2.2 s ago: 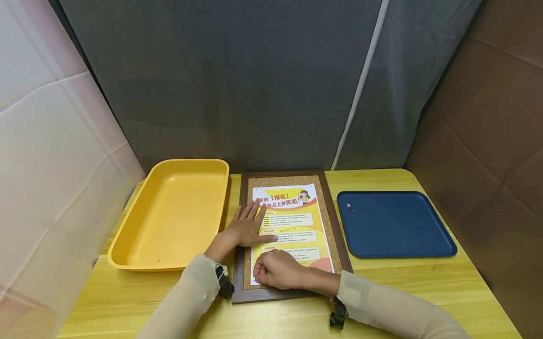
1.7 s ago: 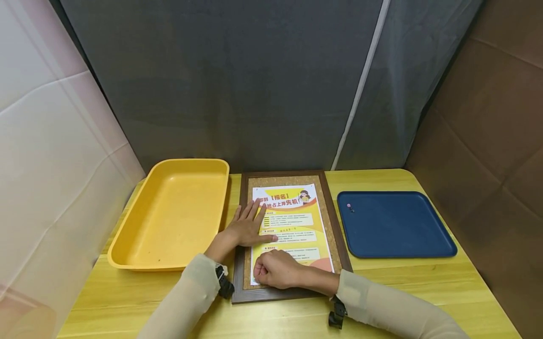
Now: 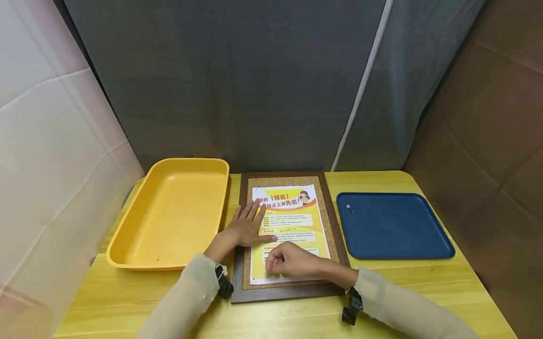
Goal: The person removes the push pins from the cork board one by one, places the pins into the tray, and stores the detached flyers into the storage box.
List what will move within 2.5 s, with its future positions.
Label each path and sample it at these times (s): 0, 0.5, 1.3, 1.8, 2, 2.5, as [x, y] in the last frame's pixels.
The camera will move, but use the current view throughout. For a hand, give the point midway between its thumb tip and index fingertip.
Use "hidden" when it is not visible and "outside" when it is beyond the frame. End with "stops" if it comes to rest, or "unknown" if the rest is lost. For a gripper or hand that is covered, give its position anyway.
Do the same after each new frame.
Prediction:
pale blue push pin: [267, 275] [279, 269] [298, 255] [311, 243] [316, 238] [326, 229]
right hand: [257, 271] [268, 266] [288, 252] [300, 243] [305, 239] [317, 229]

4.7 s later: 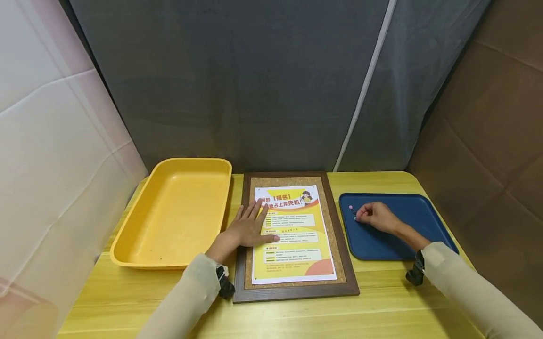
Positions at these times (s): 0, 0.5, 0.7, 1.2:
left hand: [261, 219] [260, 215] [259, 213] [255, 209]
right hand: [345, 218] [339, 211] [333, 210] [317, 210]

